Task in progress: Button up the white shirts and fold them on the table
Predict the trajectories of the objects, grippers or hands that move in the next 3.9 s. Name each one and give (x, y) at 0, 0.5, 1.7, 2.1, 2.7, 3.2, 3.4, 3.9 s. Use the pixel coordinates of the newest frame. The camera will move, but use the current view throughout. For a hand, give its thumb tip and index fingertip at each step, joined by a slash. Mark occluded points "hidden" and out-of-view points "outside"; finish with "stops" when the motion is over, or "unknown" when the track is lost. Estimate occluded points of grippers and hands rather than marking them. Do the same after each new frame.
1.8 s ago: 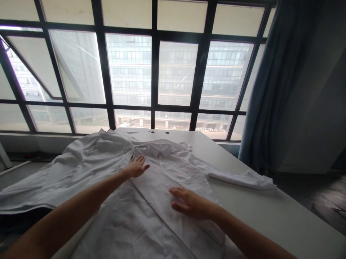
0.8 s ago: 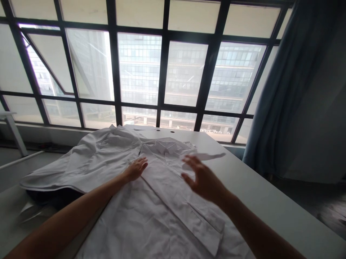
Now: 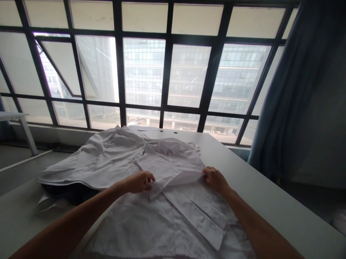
left hand: (153, 188)/(156, 182) (153, 199)/(149, 203) (152, 185)/(154, 178) (148, 198)/(151, 186) (146, 201)/(148, 191) (160, 205)/(164, 187) (163, 217)/(168, 195) (156, 171)/(154, 164)
right hand: (208, 176)/(203, 174) (209, 179)/(203, 179) (176, 194)/(173, 195) (171, 206)/(166, 200) (172, 198)/(175, 200) (192, 188)/(196, 177) (197, 194)/(201, 184) (196, 170)/(196, 164)

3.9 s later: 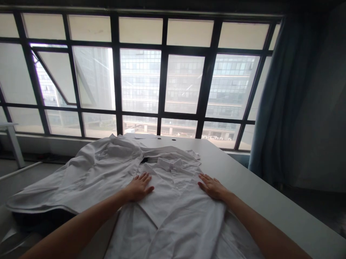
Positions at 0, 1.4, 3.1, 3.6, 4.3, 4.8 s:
white button-up shirt: (176, 214) (175, 209) (174, 206) (172, 206) (174, 201) (171, 189)
left hand: (154, 186)/(152, 176) (152, 173)/(152, 168) unknown
right hand: (198, 182)/(198, 175) (205, 170)/(208, 170) (200, 169)/(199, 168) (197, 169)/(199, 170) (200, 158)/(201, 159) (196, 148)/(201, 144)

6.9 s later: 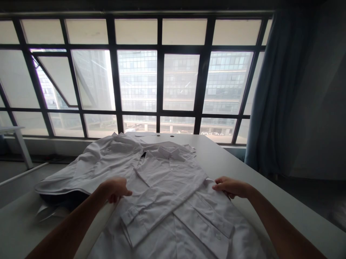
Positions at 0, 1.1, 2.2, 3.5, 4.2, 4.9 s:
white button-up shirt: (170, 203) (186, 203) (172, 206) (172, 199) (172, 200) (174, 190)
left hand: (134, 195)/(121, 197) (173, 193)/(167, 199) (164, 204)/(167, 187) (175, 174)/(173, 174) (173, 173)/(179, 171) (178, 154)/(177, 152)
right hand: (210, 189)/(215, 191) (209, 189)/(206, 187) (179, 218)/(183, 212) (180, 194)/(178, 192) (179, 196)/(177, 196) (180, 198)/(177, 198)

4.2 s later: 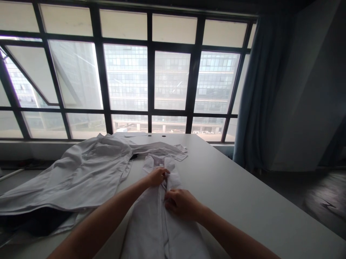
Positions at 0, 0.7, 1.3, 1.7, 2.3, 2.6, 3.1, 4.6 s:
white button-up shirt: (161, 209) (164, 196) (158, 201) (159, 206) (162, 204) (164, 205) (170, 209) (170, 206)
left hand: (163, 177)/(170, 174) (169, 156)/(168, 154) (168, 168)/(166, 165) (163, 179)/(164, 176) (166, 180)/(168, 174) (174, 180)/(176, 174) (167, 190)/(165, 177) (185, 177)/(185, 171)
right hand: (169, 205)/(166, 204) (170, 206)/(166, 206) (160, 211)/(162, 189) (161, 204)/(163, 200) (169, 184)/(171, 191) (183, 180)/(184, 185) (195, 182)/(195, 175) (194, 178)/(194, 177)

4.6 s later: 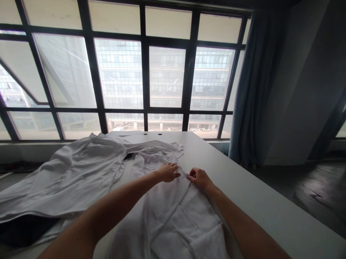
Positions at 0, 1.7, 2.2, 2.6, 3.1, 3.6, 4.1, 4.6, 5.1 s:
white button-up shirt: (165, 206) (162, 208) (160, 204) (161, 199) (160, 201) (161, 209) (161, 206) stops
left hand: (181, 175)/(180, 169) (162, 171)/(165, 174) (167, 165)/(163, 159) (170, 151)/(170, 150) (174, 156)/(169, 151) (167, 169)/(168, 165) (170, 166)/(170, 164) (167, 166)/(167, 165) (164, 167)/(166, 167)
right hand: (190, 176)/(189, 175) (168, 177)/(167, 177) (168, 201)/(174, 201) (181, 218)/(182, 217) (184, 227)/(175, 223) outside/(189, 235) outside (172, 229)/(167, 225) (183, 246)/(176, 245)

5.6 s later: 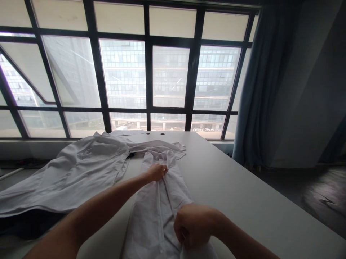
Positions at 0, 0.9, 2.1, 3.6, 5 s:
white button-up shirt: (161, 205) (160, 206) (159, 196) (159, 196) (153, 181)
left hand: (165, 171)/(167, 172) (168, 175)/(168, 168) (173, 156)/(174, 154) (140, 194)/(139, 198) (134, 182)/(130, 185)
right hand: (191, 249)/(182, 249) (151, 238)/(149, 209) (141, 247)/(138, 221) (176, 186)/(179, 196) (175, 179)/(178, 172)

